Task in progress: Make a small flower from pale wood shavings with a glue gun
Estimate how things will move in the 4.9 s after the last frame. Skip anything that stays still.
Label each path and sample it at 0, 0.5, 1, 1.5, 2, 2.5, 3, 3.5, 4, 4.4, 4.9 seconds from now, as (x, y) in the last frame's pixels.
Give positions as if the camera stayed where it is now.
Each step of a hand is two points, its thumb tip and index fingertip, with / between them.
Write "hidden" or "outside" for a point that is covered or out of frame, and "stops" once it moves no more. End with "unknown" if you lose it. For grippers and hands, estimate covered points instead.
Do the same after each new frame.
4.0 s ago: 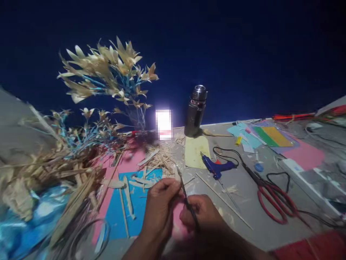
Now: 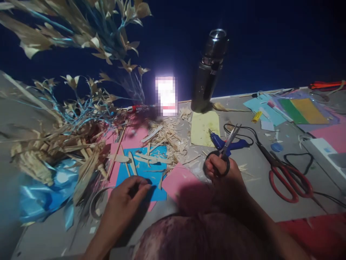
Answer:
small black-handled scissors: (222, 152) (240, 155) (230, 175) (204, 178) (204, 171) (209, 174) (213, 175) (213, 173) (193, 186) (193, 188) (211, 172)
pale wood shaving strip: (161, 181) (158, 179) (166, 183) (176, 188) (188, 195) (189, 189) (194, 193) (193, 192) (180, 175) (179, 176) (189, 182)
left hand: (152, 186)/(148, 190) (152, 182)/(151, 188) (173, 197)/(178, 197) (173, 195)/(175, 197) (174, 195)/(181, 200) (186, 183)/(183, 189) (193, 187)/(187, 190) (189, 185)/(185, 192) (179, 170)/(174, 175) (176, 168)/(173, 175) (187, 175)/(182, 181)
right hand: (209, 158)/(213, 171) (226, 152)/(226, 163) (213, 186)/(217, 192) (190, 199)/(198, 196) (193, 186)/(192, 186) (189, 191)/(194, 183) (194, 198)/(199, 188) (194, 194)/(196, 188) (191, 209)/(195, 205) (191, 211)/(200, 210) (189, 188)/(195, 180)

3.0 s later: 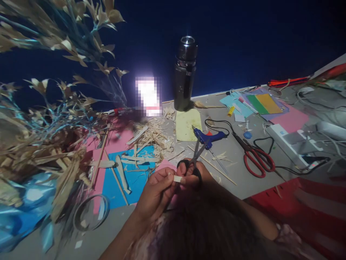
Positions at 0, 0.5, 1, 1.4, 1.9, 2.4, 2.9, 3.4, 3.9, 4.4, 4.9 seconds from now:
small black-handled scissors: (194, 162) (193, 161) (178, 176) (179, 178) (192, 160) (193, 153) (189, 156) (177, 175) stops
pale wood shaving strip: (178, 179) (176, 178) (163, 165) (162, 166) (172, 171) (175, 166) (168, 158) (167, 158) stops
left hand: (177, 175)/(173, 180) (174, 174)/(171, 181) (162, 161)/(159, 167) (160, 160)/(157, 167) (170, 165)/(167, 171) (180, 171)/(173, 178) (172, 161)/(168, 165) (171, 161)/(165, 164) stops
right hand: (178, 183)/(183, 176) (178, 181)/(181, 176) (177, 195)/(181, 192) (178, 198)/(186, 196) (174, 177)/(179, 170) (178, 170)/(181, 163) (176, 166)/(177, 168) (176, 193)/(181, 195) (178, 194)/(186, 194) (175, 194)/(184, 197) (169, 195)/(186, 195)

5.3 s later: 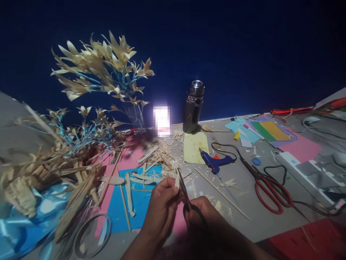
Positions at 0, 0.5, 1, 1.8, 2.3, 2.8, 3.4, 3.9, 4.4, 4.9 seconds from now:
small black-handled scissors: (187, 200) (189, 200) (199, 179) (187, 205) (187, 207) (188, 210) (199, 183) (201, 175) (201, 175) (202, 172)
pale wood shaving strip: (177, 181) (170, 180) (181, 202) (170, 184) (170, 185) (170, 187) (175, 185) (185, 190) stops
left hand: (181, 189)/(176, 194) (172, 187)/(166, 190) (181, 207)/(177, 205) (170, 180)/(166, 185) (170, 182)/(166, 190) (170, 184)/(165, 190) (173, 184)/(170, 186) (184, 192)/(180, 196) (187, 193)/(182, 199) (184, 190)/(181, 197)
right hand: (179, 219)/(194, 226) (183, 221)/(198, 228) (182, 199)/(186, 190) (186, 228)/(195, 232) (186, 228)/(200, 230) (190, 238)/(204, 234) (186, 206)/(189, 202) (181, 197)/(187, 186) (184, 198)/(187, 186) (187, 192)/(188, 183)

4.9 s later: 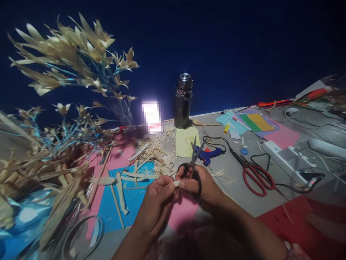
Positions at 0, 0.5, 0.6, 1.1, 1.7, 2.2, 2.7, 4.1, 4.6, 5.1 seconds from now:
small black-handled scissors: (192, 165) (196, 173) (193, 173) (182, 194) (183, 192) (194, 173) (197, 169) (192, 174) (182, 195) (237, 180)
pale wood shaving strip: (177, 183) (174, 178) (172, 177) (168, 180) (169, 183) (176, 188) (176, 183) hidden hidden hidden
left hand: (175, 183)/(172, 190) (176, 178)/(174, 181) (174, 178)/(171, 180) (171, 180)/(166, 186) (171, 182)/(168, 187) (177, 188)/(171, 193) (175, 182)/(174, 185) (193, 162)/(193, 164) unknown
right hand: (178, 185)/(180, 177) (174, 180)/(181, 176) (171, 184)/(179, 180) (187, 218)/(193, 217) (181, 211)/(191, 212) (176, 196)/(181, 186) (178, 184)/(183, 179) (188, 188)/(191, 194) (193, 203)/(189, 197) (245, 184)/(244, 182)

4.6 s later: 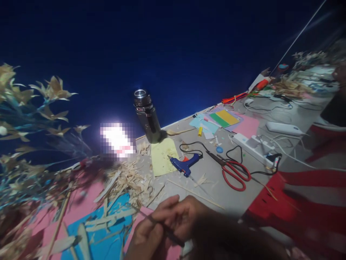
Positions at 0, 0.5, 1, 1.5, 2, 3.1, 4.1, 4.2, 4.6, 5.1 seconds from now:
small black-handled scissors: (163, 228) (221, 181) (214, 176) stops
right hand: (172, 239)/(169, 230) (227, 185)/(226, 182) (217, 178)/(216, 179) (162, 228)/(167, 217) (159, 221)/(161, 218) (179, 201)/(177, 197) (151, 221)/(157, 218) (146, 219)/(156, 218) (145, 220)/(156, 221) (150, 227)/(158, 226)

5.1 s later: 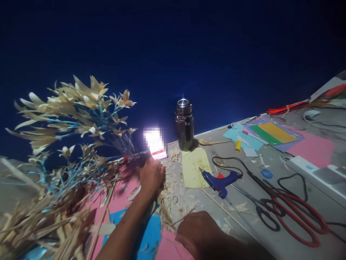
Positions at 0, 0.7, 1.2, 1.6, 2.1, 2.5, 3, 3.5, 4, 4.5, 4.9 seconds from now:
small pale wood shaving petal: hidden hidden (180, 213) (182, 220) (182, 217) (181, 217) (183, 214) (190, 192) stops
small pale wood shaving piece: hidden hidden hidden hidden hidden hidden hidden (188, 202) (182, 207) (190, 207) hidden
left hand: (162, 167)/(161, 167) (160, 190)/(157, 200) (178, 211)/(179, 212) (164, 193)/(163, 202) (157, 168)/(158, 174) (157, 170)/(158, 171) (159, 165)/(158, 171) (190, 200)/(184, 204) (186, 211)/(181, 202) (190, 210)/(185, 217) (168, 180)/(168, 187)
right hand: (179, 242)/(187, 244) (183, 222)/(179, 214) (181, 219)/(185, 227) (182, 224)/(184, 233) (184, 218)/(185, 227) (184, 220)/(185, 227) (183, 215)/(184, 223) (193, 195)/(190, 199) (193, 196)/(195, 203) (192, 197)/(193, 203) (194, 192)/(193, 199)

